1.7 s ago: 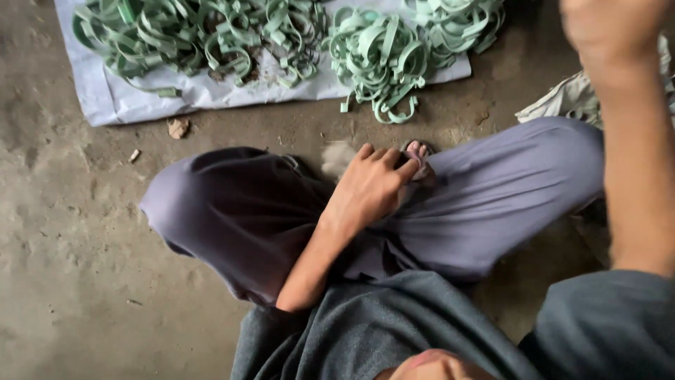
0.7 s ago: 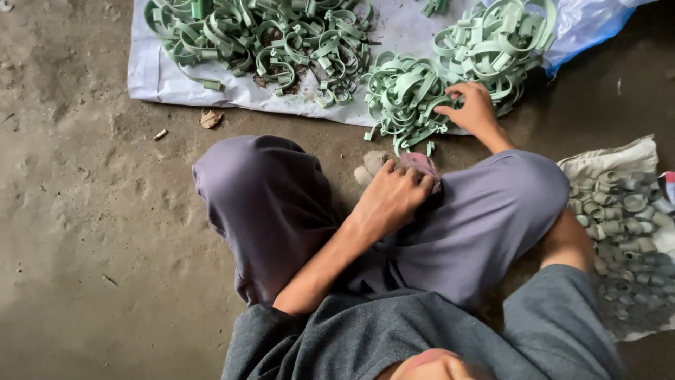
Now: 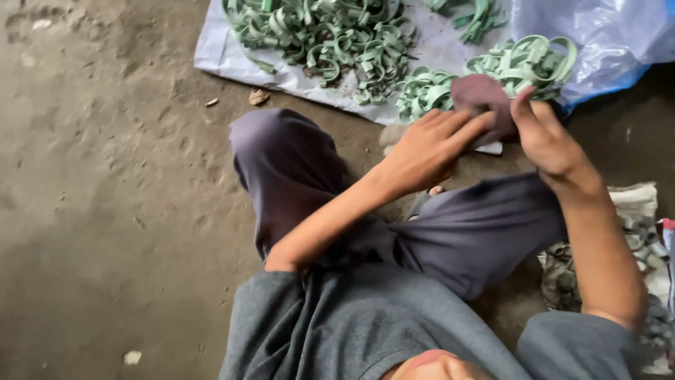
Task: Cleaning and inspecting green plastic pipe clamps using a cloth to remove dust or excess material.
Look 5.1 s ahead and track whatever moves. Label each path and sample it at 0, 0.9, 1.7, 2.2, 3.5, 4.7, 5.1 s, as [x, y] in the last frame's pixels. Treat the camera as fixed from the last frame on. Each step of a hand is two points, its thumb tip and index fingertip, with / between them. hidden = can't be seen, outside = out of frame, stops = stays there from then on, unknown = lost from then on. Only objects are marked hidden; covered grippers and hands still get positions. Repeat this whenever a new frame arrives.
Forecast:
maroon cloth glove: [477, 106] [417, 38] [412, 38] [422, 45] [421, 43] [440, 35] [455, 48]
left hand: [448, 145]/[485, 118] [407, 21]/[405, 13] [412, 41]/outside [424, 4]/[416, 4] [404, 6]/[392, 11] [405, 11]/[416, 3] [418, 46]/[426, 49]
right hand: [516, 98]/[504, 121] [435, 48]/[447, 46] [438, 54]/[447, 45] [449, 43]/[443, 43] [438, 62]/[451, 49] [491, 26]/[485, 49] [475, 37]/[492, 54]

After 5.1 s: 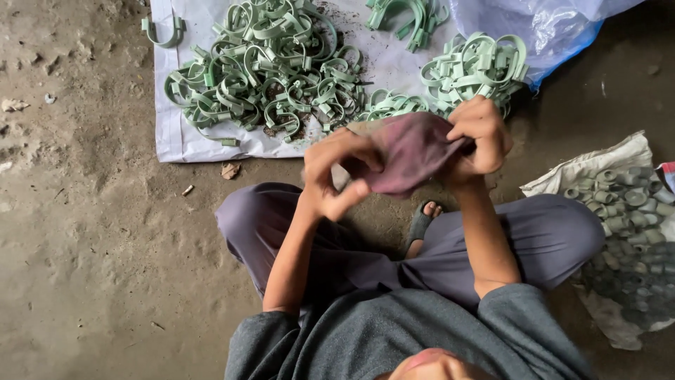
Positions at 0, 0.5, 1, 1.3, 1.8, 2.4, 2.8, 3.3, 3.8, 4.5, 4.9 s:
maroon cloth glove: [406, 151] [394, 158] [383, 161] [385, 151] [370, 154] [377, 159] [363, 162] [381, 150] [440, 156] [418, 131] [429, 140]
left hand: [368, 175]/[377, 162] [371, 134]/[366, 131] [381, 165]/[379, 137] [371, 140]/[368, 136] [361, 134]/[361, 143] [375, 159]/[371, 145] [355, 131]/[357, 137] [367, 137]/[360, 119] [212, 96]/[200, 109] [217, 100]/[214, 101] [184, 82]/[179, 77]
right hand: [422, 133]/[446, 132] [386, 140]/[405, 137] [388, 150]/[400, 140] [385, 140]/[391, 131] [368, 146]/[376, 132] [374, 146]/[388, 149] [367, 148]/[379, 139] [396, 137]/[411, 133] [523, 131]/[533, 122] [486, 116]/[489, 77] [502, 122]/[497, 94]

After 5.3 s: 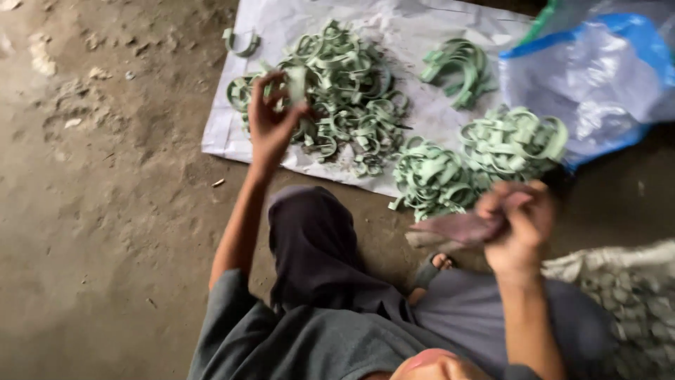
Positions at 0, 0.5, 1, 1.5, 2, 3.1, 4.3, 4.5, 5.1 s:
maroon cloth glove: [464, 227] [471, 257] [466, 244] [471, 220] [467, 226] [457, 227] [444, 234] [437, 241] [429, 230]
green plastic pipe clamp: [294, 87] [468, 216] [465, 202] [467, 189] [484, 176] [484, 185] [431, 189] [424, 190] [421, 182]
left hand: [311, 103]/[285, 72] [458, 250]/[435, 200] [454, 251]/[445, 187] [445, 223]/[450, 199] [419, 202]/[453, 193] [262, 211]/[282, 196] [423, 218]/[425, 208] [421, 214]/[425, 204] [411, 212]/[419, 193]
right hand: [515, 195]/[518, 195] [479, 232]/[487, 232] [487, 190]/[493, 191] [489, 179]/[503, 161] [526, 174]/[523, 168] [526, 181]/[521, 173] [440, 211]/[453, 207] [433, 209]/[425, 203] [434, 190]/[427, 187]

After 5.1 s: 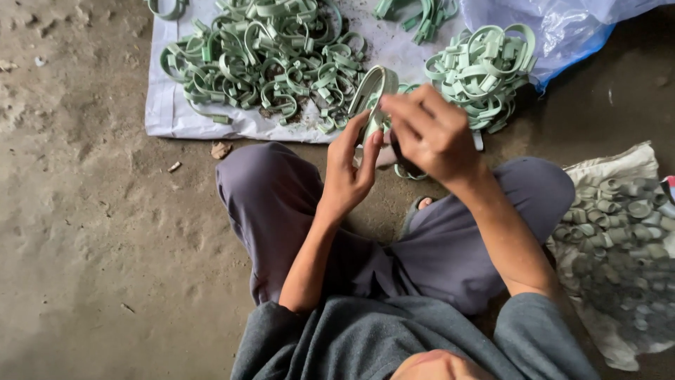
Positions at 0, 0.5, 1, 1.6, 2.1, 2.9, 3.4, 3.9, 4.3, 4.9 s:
maroon cloth glove: [397, 150] [389, 153] [425, 140] [409, 159] [412, 172] [394, 156] [410, 159] [388, 163] [396, 177] [411, 156]
green plastic pipe clamp: [377, 97] [376, 94] [410, 118] [390, 114] [368, 117] [376, 107] [381, 110] [368, 105] [369, 104] [386, 116]
left hand: [373, 134]/[377, 111] [372, 138]/[375, 115] [387, 159]/[387, 132] [380, 154]/[392, 132] [357, 140]/[379, 138] [368, 142]/[383, 144] [371, 150]/[388, 143] [373, 148]/[374, 146] [361, 153]/[368, 150] [372, 162]/[374, 157]
right hand: [393, 103]/[384, 101] [393, 116]/[382, 118] [427, 83]/[418, 83] [406, 115]/[406, 106] [428, 128]/[422, 125] [392, 129]/[384, 128] [401, 115]/[400, 113] [381, 136]/[375, 134] [387, 133]/[378, 136] [405, 138]/[388, 141]

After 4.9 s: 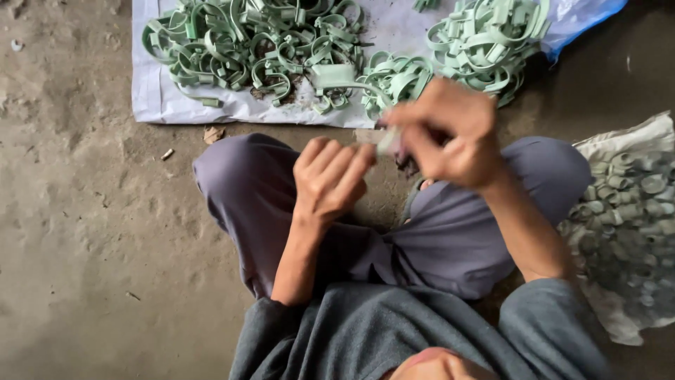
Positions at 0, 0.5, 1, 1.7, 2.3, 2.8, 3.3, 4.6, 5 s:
maroon cloth glove: [406, 148] [431, 134] [423, 147] [416, 160] [415, 163] [393, 167] [417, 153] [424, 158] [400, 164]
green plastic pipe clamp: [378, 103] [375, 105] [405, 115] [381, 112] [396, 121] [364, 117] [379, 136] [357, 133] [351, 134]
left hand: [364, 156]/[366, 148] [357, 151]/[368, 154] [360, 159]/[381, 162] [376, 158]/[384, 156] [379, 170]/[385, 166] [373, 156]/[377, 153] [354, 164]/[372, 176] [384, 160]/[379, 152] [379, 148]/[376, 151]
right hand: [399, 127]/[381, 131] [442, 77]/[439, 78] [423, 112]/[424, 107] [401, 118]/[395, 125] [416, 117]/[413, 117] [388, 132]/[384, 130] [430, 117]/[426, 114] [419, 96]/[419, 95] [399, 122]/[393, 124]

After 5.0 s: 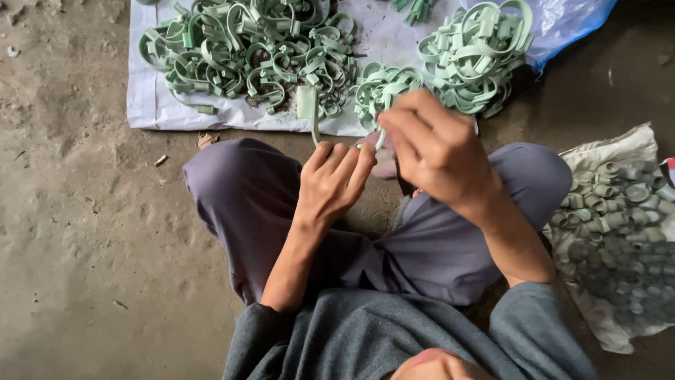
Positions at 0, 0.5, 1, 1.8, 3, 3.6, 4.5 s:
maroon cloth glove: [390, 160] [429, 139] [389, 183] [371, 169] [391, 144] [383, 141] [374, 165]
green plastic pipe clamp: [343, 132] [354, 127] [380, 123] [353, 103] [383, 107] [372, 105] [369, 102]
left hand: [371, 146]/[367, 149] [370, 156]/[368, 148] [364, 150]/[366, 146] [347, 141]/[354, 142] [372, 154]/[376, 148] [365, 149]/[365, 155] [362, 149]/[357, 154]
right hand: [389, 119]/[384, 121] [434, 79]/[436, 81] [401, 136]/[403, 133] [353, 159]/[355, 164] [401, 96]/[387, 87] [395, 89]/[379, 85] [360, 113]/[358, 113]

